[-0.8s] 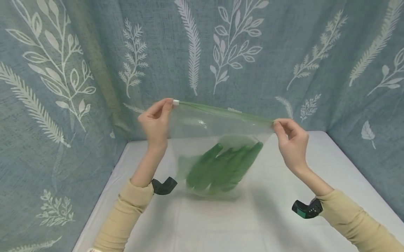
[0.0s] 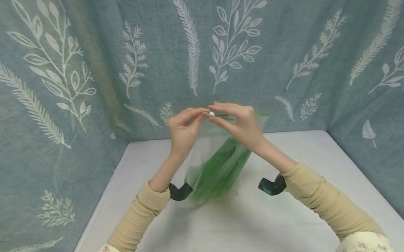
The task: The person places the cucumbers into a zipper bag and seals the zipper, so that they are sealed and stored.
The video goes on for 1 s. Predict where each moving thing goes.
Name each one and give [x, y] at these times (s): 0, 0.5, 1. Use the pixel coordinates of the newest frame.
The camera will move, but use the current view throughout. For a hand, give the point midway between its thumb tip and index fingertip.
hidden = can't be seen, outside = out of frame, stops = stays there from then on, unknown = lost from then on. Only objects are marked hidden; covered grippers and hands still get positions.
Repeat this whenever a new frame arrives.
clear zipper bag of cucumbers: [220, 160] [214, 160] [210, 159]
left hand: [200, 113] [201, 116] [174, 108]
right hand: [203, 115] [204, 120] [232, 126]

